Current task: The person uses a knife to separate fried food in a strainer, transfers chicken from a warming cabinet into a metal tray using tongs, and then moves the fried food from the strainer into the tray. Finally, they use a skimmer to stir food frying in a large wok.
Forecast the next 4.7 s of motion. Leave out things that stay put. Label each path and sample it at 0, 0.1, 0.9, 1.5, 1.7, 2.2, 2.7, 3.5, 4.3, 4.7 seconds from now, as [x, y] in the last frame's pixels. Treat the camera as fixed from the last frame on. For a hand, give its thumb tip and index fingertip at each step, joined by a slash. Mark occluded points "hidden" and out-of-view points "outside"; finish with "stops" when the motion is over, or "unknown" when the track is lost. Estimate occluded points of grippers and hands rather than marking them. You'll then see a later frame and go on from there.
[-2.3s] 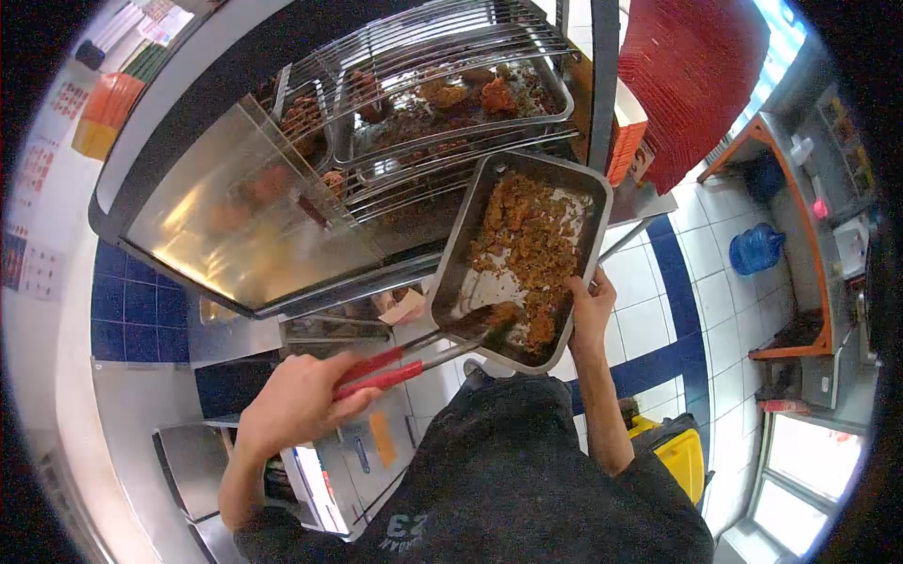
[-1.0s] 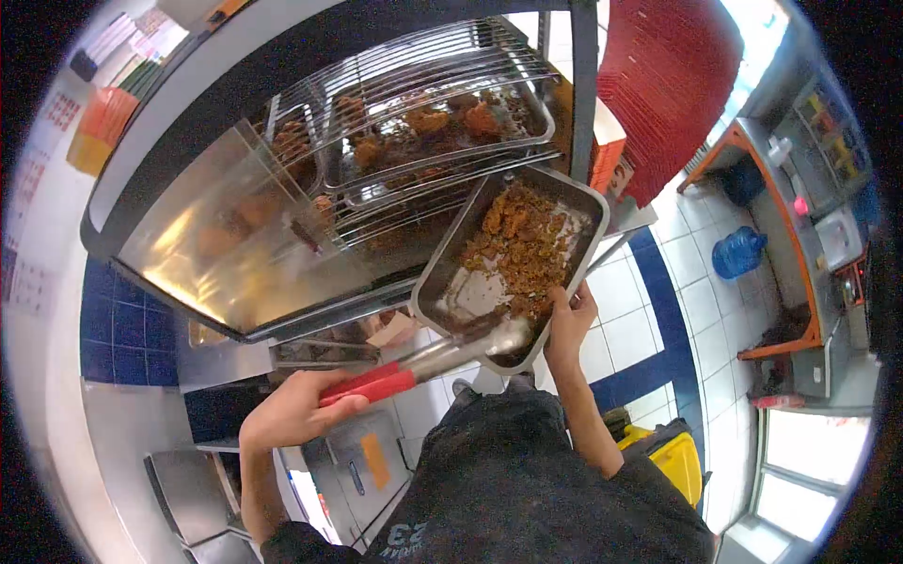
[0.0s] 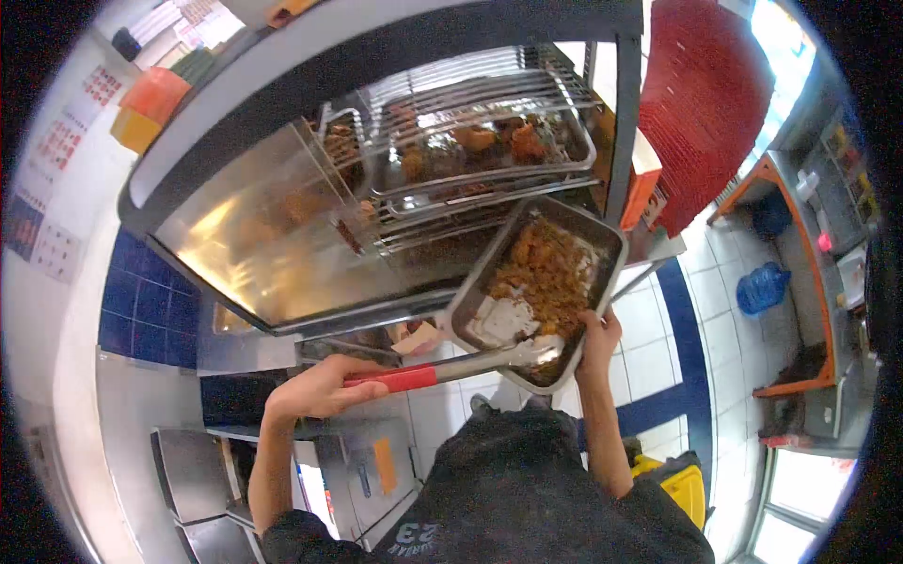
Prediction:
rectangular metal tray: [536, 292] [543, 292] [536, 302] [535, 294] [532, 296] [522, 305] [530, 293] [541, 314] [486, 366] [401, 526]
red-handled tongs: [449, 371] [427, 333] [442, 315] [447, 308] [469, 311] [487, 310] [459, 301] [420, 272] [428, 429] [422, 497]
fried chicken piece: [533, 245] [533, 245] [533, 245] [533, 245] [533, 245] [538, 259] [537, 223] [473, 143] [473, 143] hidden
left hand: [386, 386]/[383, 376] [355, 364]/[361, 367] [418, 364]/[387, 342] [426, 358]/[407, 342] [443, 369]/[417, 349] [470, 367]/[451, 356] [430, 368]/[425, 365] [402, 346]/[376, 325] [398, 524]/[375, 508] outside
right hand: [585, 309]/[586, 294] [585, 310]/[587, 295] [574, 322]/[577, 310] [575, 317]/[576, 302] [574, 316]/[576, 300] [565, 327]/[567, 311] [574, 310]/[576, 296] [586, 337]/[587, 323] [531, 380]/[532, 366] [439, 522]/[436, 518]

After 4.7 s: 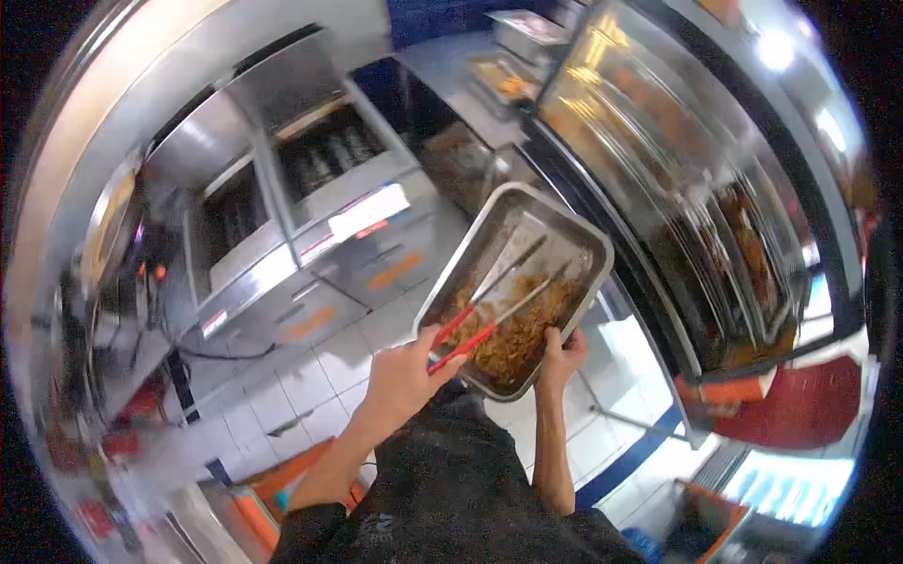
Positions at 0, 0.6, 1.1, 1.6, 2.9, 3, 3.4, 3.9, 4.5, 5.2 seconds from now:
rectangular metal tray: [515, 289] [156, 367] [107, 368] [93, 379] [68, 362] [62, 362] [53, 355] [60, 354] [77, 377] [141, 390]
red-handled tongs: [491, 305] [210, 391] [157, 398] [114, 397] [112, 385] stops
large long-handled mesh strainer: hidden [87, 281] [87, 281] [87, 281] [67, 320] [64, 326] [59, 316] [55, 313] [78, 294] hidden
batch of small fried pieces: hidden [89, 279] [89, 279] [89, 279] [70, 321] [66, 327] [68, 326] [105, 308] [134, 364] [221, 390]
left hand: [461, 357]/[436, 334] [148, 457]/[148, 452] [111, 420]/[114, 427] [87, 408]/[94, 415] [59, 419]/[62, 416] [59, 429]/[62, 426] [59, 436]/[58, 432] [61, 435]/[60, 432] [63, 375]/[66, 371] [118, 374]/[121, 369]
right hand: [552, 323]/[553, 319] [170, 370]/[167, 361] [109, 356]/[109, 353] [93, 367]/[93, 365] [69, 359]/[69, 356] [62, 357]/[63, 355] [51, 345]/[54, 349] [60, 348]/[61, 345] [77, 377]/[81, 373] [138, 416]/[151, 415]

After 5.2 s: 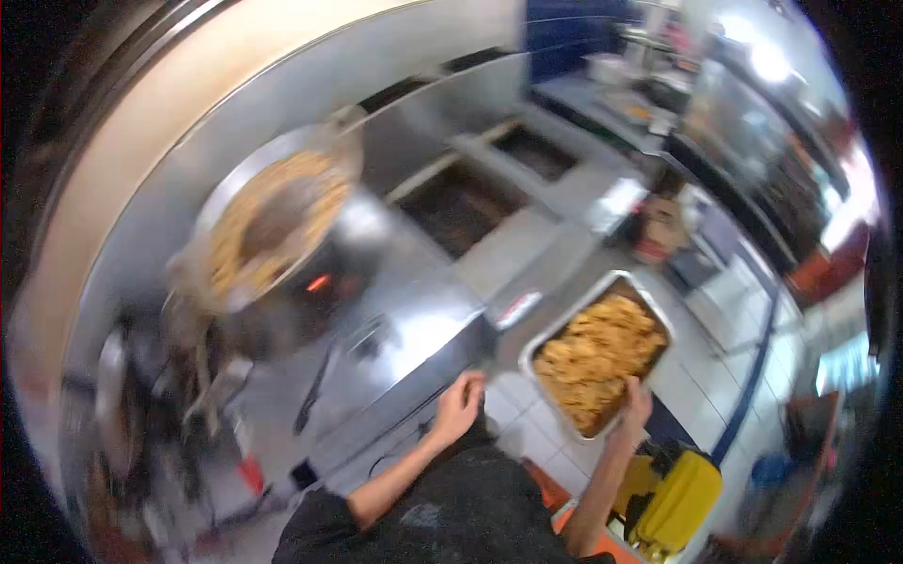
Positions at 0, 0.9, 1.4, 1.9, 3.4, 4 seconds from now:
rectangular metal tray: [597, 352] [803, 213] [799, 161] hidden [778, 162] [810, 175]
batch of small fried pieces: [600, 352] [805, 204] hidden hidden [770, 159] [805, 178]
left hand: [478, 382]/[478, 373] [707, 199]/[705, 200] [704, 197]/[699, 196] [659, 100]/[656, 103] [775, 134]/[772, 136] [802, 157]/[801, 160]
right hand: [632, 374]/[633, 369] [821, 211]/[817, 210] [810, 159]/[808, 161] [792, 137]/[792, 134] [811, 179]/[806, 181] [826, 190]/[821, 190]

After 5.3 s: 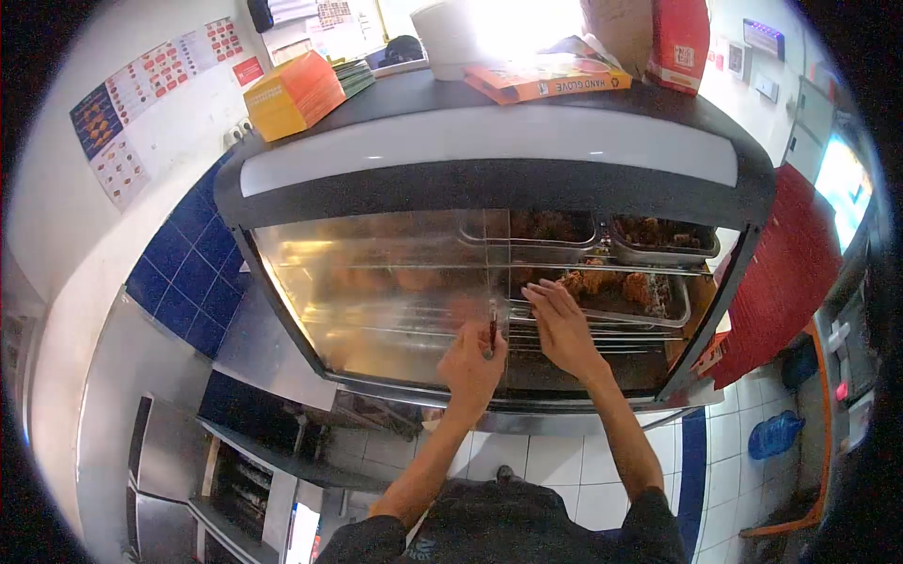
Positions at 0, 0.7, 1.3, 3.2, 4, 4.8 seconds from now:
sliding glass cabinet door: [384, 299] [370, 307] [366, 306] [352, 375] stops
left hand: [496, 332]/[485, 327] [460, 340]/[448, 338] [468, 341]/[456, 338] outside unknown
right hand: [537, 306]/[533, 294] [454, 313]/[448, 305] [476, 321]/[465, 310] [443, 532]/[432, 514] unknown

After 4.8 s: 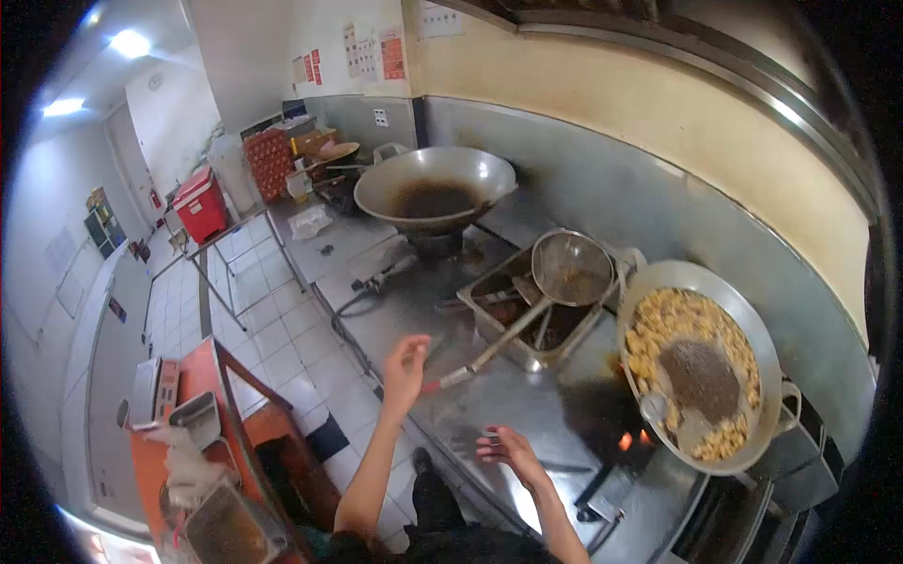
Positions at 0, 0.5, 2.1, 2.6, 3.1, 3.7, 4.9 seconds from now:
large long-handled mesh strainer: [571, 268] [566, 256] [548, 274] hidden hidden [576, 265] [576, 265]
small mesh skimmer: [519, 293] [507, 243] [502, 254] hidden hidden [515, 284] [697, 267]
left hand: [430, 348]/[432, 340] [474, 264]/[479, 275] [459, 319]/[452, 340] unknown
right hand: [501, 426]/[487, 428] [482, 289]/[477, 299] [495, 338]/[485, 351] unknown

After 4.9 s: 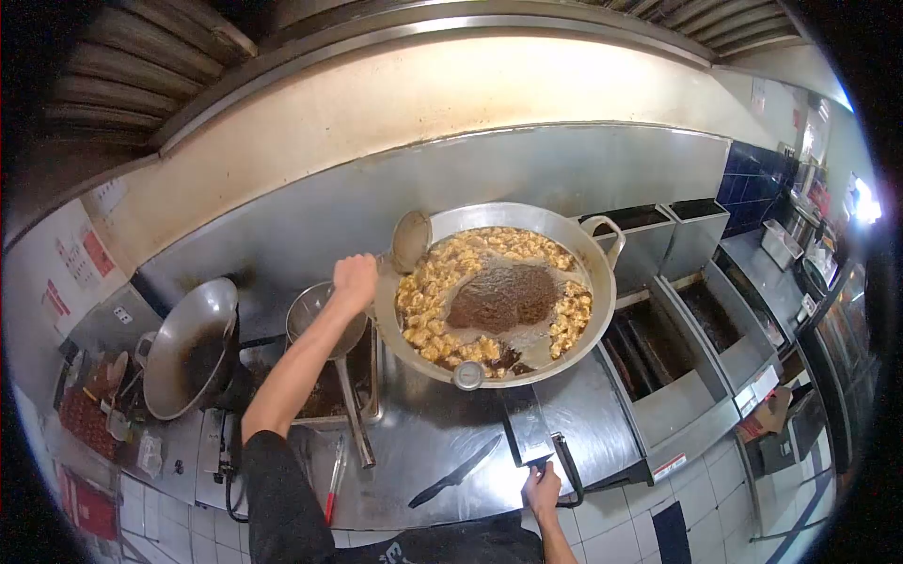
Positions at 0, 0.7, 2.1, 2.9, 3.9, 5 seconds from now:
small mesh skimmer: [411, 241] [459, 227] [543, 243] [487, 286] [553, 296] [429, 306]
left hand: [369, 273]/[366, 263] [391, 263]/[390, 253] [468, 263]/[466, 253] [400, 326]/[402, 312] [451, 354]/[450, 345] [396, 431]/[388, 424]
right hand: [534, 466]/[541, 467] [564, 476]/[569, 480] [587, 511]/[582, 515] [593, 529]/[589, 535] [595, 529]/[592, 533] [588, 516]/[585, 519]

